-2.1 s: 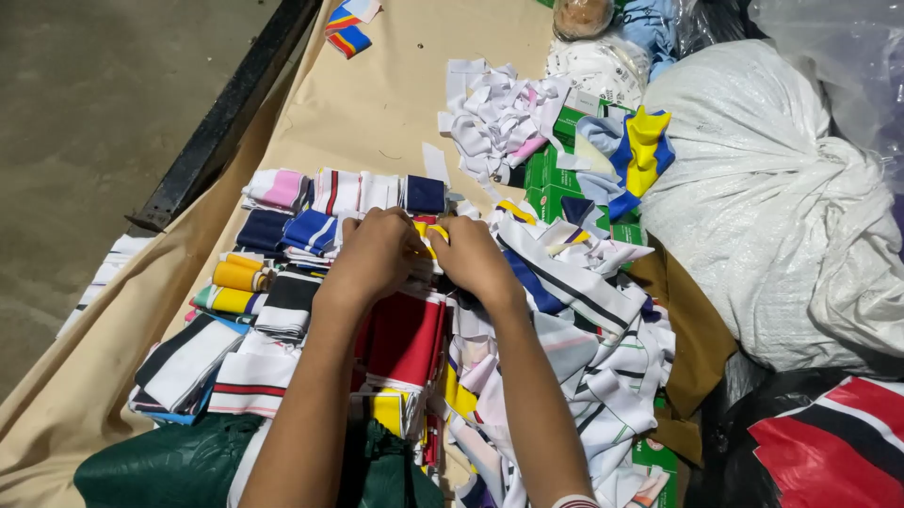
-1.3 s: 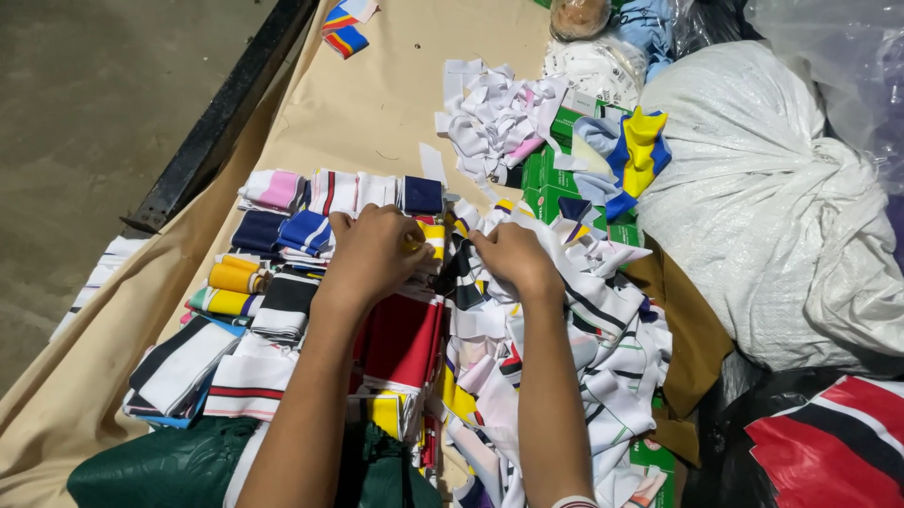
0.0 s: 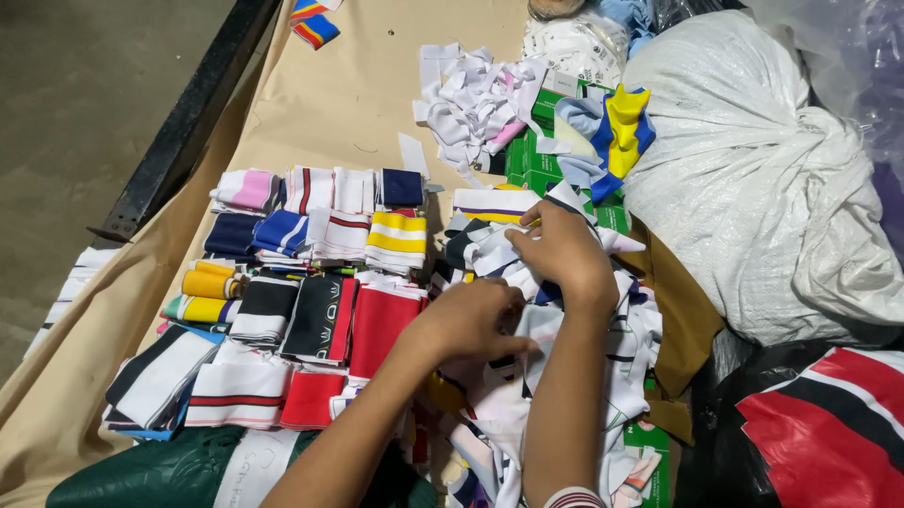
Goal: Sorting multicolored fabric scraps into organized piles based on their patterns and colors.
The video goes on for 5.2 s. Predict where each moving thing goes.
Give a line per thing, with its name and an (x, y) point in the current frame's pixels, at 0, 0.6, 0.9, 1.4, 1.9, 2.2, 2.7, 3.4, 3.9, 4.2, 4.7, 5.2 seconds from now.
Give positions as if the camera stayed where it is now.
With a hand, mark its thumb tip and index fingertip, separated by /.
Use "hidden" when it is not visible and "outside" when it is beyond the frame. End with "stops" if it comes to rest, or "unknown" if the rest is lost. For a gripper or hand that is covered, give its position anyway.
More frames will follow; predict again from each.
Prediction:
yellow fabric strip with purple and white edge: (445, 392) (445, 392) (445, 392) (445, 392) (480, 376) (490, 346) (507, 258) (535, 277) (499, 286) (500, 287) (521, 255) (501, 243)
pale blue-grey fabric piece: (538, 336) (504, 317) (506, 309) (530, 305) (543, 294) (543, 294) hidden hidden hidden hidden hidden hidden
left hand: (526, 342)/(517, 316) (487, 227)/(499, 220) (488, 204)/(489, 211) (503, 333)/(508, 318) (484, 334)/(483, 302) (463, 354)/(483, 306) (485, 221)/(498, 247) (501, 281)/(498, 262) (478, 213)/(502, 213) (495, 210)/(506, 207) (505, 220)/(479, 204) (479, 240)/(505, 252)
right hand: (513, 236)/(525, 229) (485, 235)/(489, 238) (509, 236)/(500, 237) (531, 235)/(556, 163) (484, 265)/(479, 226) (492, 230)/(489, 221) (485, 276)/(497, 246) (566, 182)/(544, 176) (540, 227)/(534, 190) (517, 258)/(517, 199) (550, 204)/(545, 176) (580, 203)/(575, 185)

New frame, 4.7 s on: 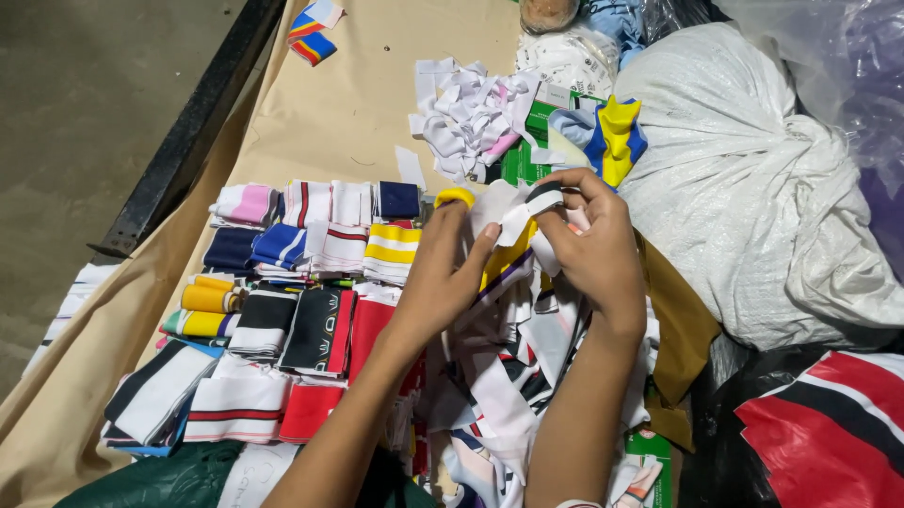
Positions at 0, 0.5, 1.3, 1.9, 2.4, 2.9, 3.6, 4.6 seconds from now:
yellow fabric strip with purple and white edge: (507, 254) (492, 243) (494, 212) (495, 213) (521, 252) (496, 210) (459, 205) (454, 235)
left hand: (497, 225)/(472, 211) (473, 246)/(498, 257) (469, 218)/(486, 247) (477, 237)/(470, 254) (507, 257)/(470, 301) (459, 214)/(480, 208) (457, 217)/(473, 246) (448, 192)/(467, 170)
right hand: (540, 208)/(535, 182) (570, 207)/(565, 190) (545, 221)/(522, 195) (562, 193)/(536, 189) (602, 167)/(593, 195) (536, 189)/(522, 203) (498, 175)/(466, 242) (454, 229)/(467, 216)

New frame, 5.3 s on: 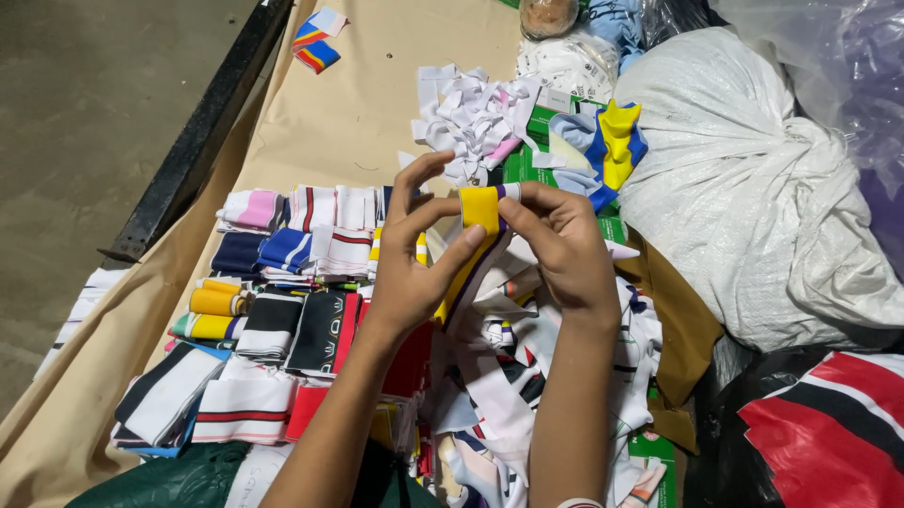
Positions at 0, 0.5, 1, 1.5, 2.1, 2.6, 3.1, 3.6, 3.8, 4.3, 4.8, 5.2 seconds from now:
yellow fabric strip with purple and white edge: (473, 240) (500, 226) (477, 250) (424, 225) (488, 219) (504, 211) (490, 229) (457, 228) (454, 230) (454, 233) (476, 206) (447, 237)
left hand: (483, 222)/(484, 206) (506, 256)/(481, 218) (477, 226)/(501, 243) (402, 184)/(410, 141) (515, 230)/(524, 252) (489, 284)/(508, 265) (467, 199)/(485, 221) (450, 192)/(463, 183) (452, 188)/(456, 180) (457, 191)/(445, 188) (444, 194)/(476, 217) (407, 183)/(460, 179)
right hand: (505, 198)/(493, 200) (545, 186)/(532, 174) (532, 185)/(497, 199) (459, 242)/(455, 253) (508, 181)/(492, 178) (539, 174)/(521, 178) (525, 180)/(509, 189) (469, 244)/(479, 224) (466, 252)/(468, 219) (481, 247)/(469, 212) (508, 181)/(495, 199) (475, 253)/(466, 265)

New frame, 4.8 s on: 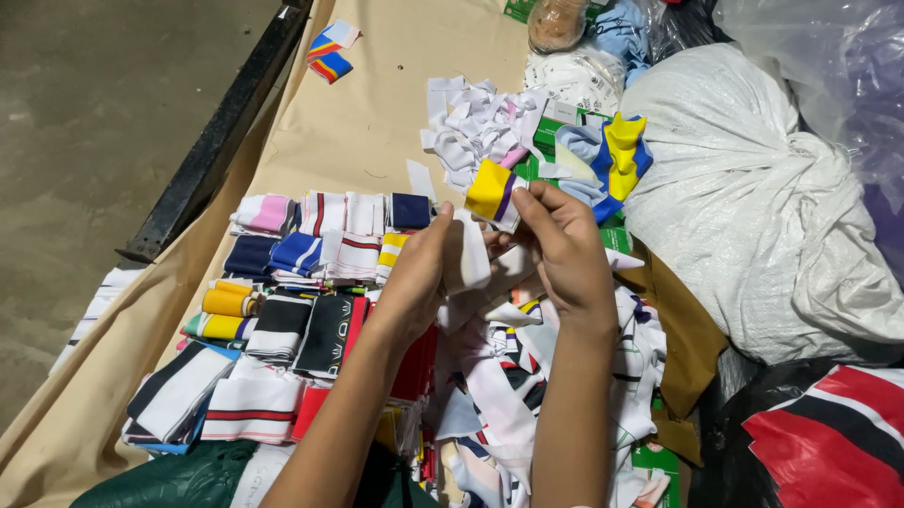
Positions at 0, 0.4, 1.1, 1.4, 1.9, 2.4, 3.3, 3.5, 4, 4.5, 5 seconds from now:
yellow fabric strip with purple and white edge: (483, 212) (454, 242) (443, 244) (466, 227) (471, 222) (475, 210) (456, 225) (454, 226) (456, 222) (474, 246) (486, 224)
left hand: (451, 200)/(482, 223) (416, 188)/(468, 186) (406, 188)/(438, 175) (414, 189)/(474, 232) (476, 212)/(499, 235) (444, 171)/(455, 197) (454, 211)/(467, 215) (470, 187)/(477, 194) (452, 207)/(482, 208) (406, 186)/(430, 157) (313, 179)/(332, 142)
right hand: (514, 188)/(501, 205) (481, 258)/(472, 269) (473, 274)/(468, 272) (489, 212)/(491, 212) (488, 208)/(488, 211) (514, 192)/(514, 193) (473, 228)/(483, 191) (466, 219)/(492, 196) (467, 222)/(469, 229) (528, 249)/(522, 271) (671, 246)/(664, 220)

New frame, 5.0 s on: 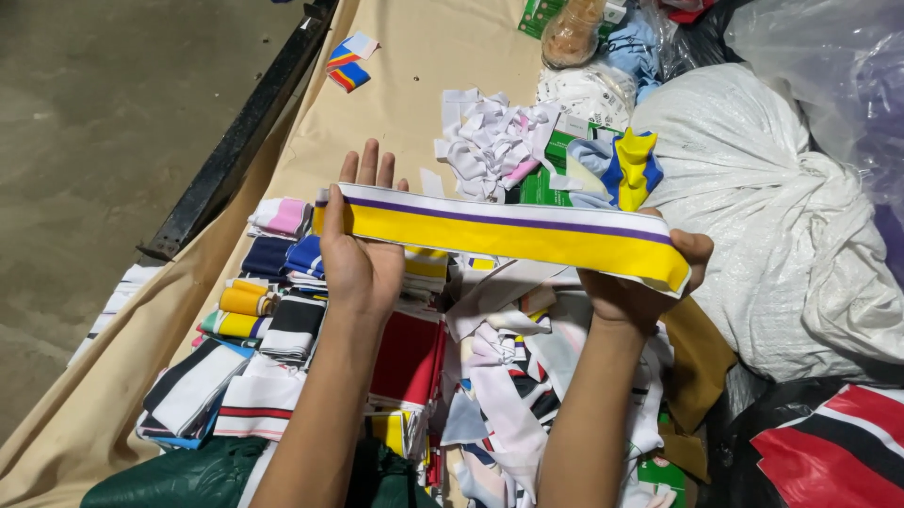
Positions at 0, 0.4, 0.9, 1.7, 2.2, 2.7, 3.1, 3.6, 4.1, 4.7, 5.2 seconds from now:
yellow fabric strip with purple and white edge: (501, 237) (516, 233) (457, 240) (441, 247) (399, 242) (417, 235) (399, 239) (455, 241) (465, 232) (480, 247) (429, 225)
left hand: (333, 188)/(352, 152) (325, 191)/(350, 157) (425, 208)/(486, 188) (413, 208)/(450, 217) (332, 187)/(378, 173) (368, 186)/(421, 174) (293, 195)/(340, 174) (424, 195)/(470, 190) (472, 218)/(500, 201) (466, 227)/(473, 199) (433, 218)/(418, 206)
right hand: (685, 264)/(679, 238) (699, 215)/(681, 209) (460, 222)/(449, 245) (474, 230)/(443, 213) (434, 250)/(450, 261) (422, 287)/(420, 199) (455, 259)/(452, 268) (459, 224)/(454, 266) (478, 213)/(469, 250) (484, 224)/(472, 249) (468, 217)/(468, 238)

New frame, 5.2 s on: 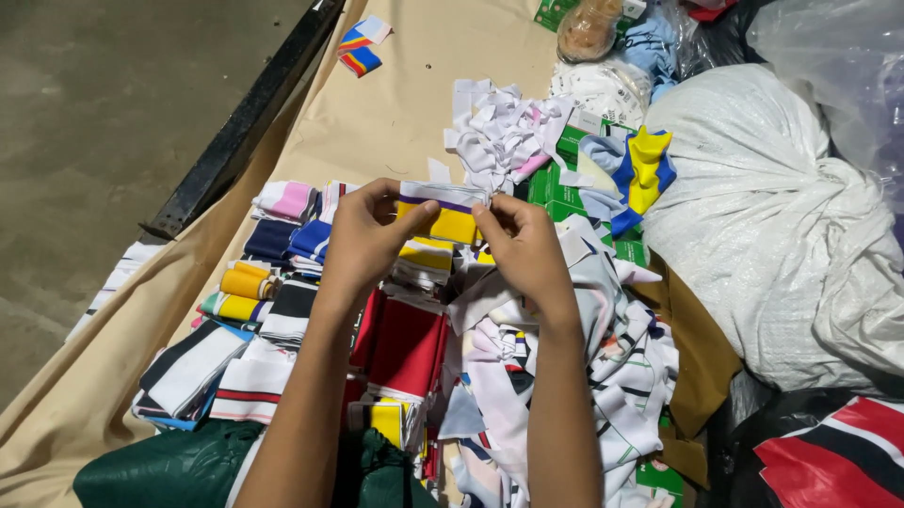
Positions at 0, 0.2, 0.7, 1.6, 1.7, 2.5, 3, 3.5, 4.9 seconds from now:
yellow fabric strip with purple and white edge: (439, 214) (435, 218) (423, 223) (467, 196) (462, 195) (383, 207) (368, 209) (375, 209) (365, 209)
left hand: (444, 207)/(428, 194) (428, 208)/(410, 194) (420, 215)/(404, 202) (444, 202)/(434, 191) (440, 191)/(427, 178) (360, 179)/(349, 176) (344, 202)/(351, 195) (364, 200)/(353, 182) (513, 279)/(513, 262)
right hand: (479, 208)/(477, 230) (467, 222)/(466, 231) (453, 223)/(453, 221) (499, 183)/(503, 172) (497, 183)/(504, 173) (413, 217)/(401, 197) (366, 239)/(382, 205) (413, 203)/(419, 188) (519, 271)/(521, 255)

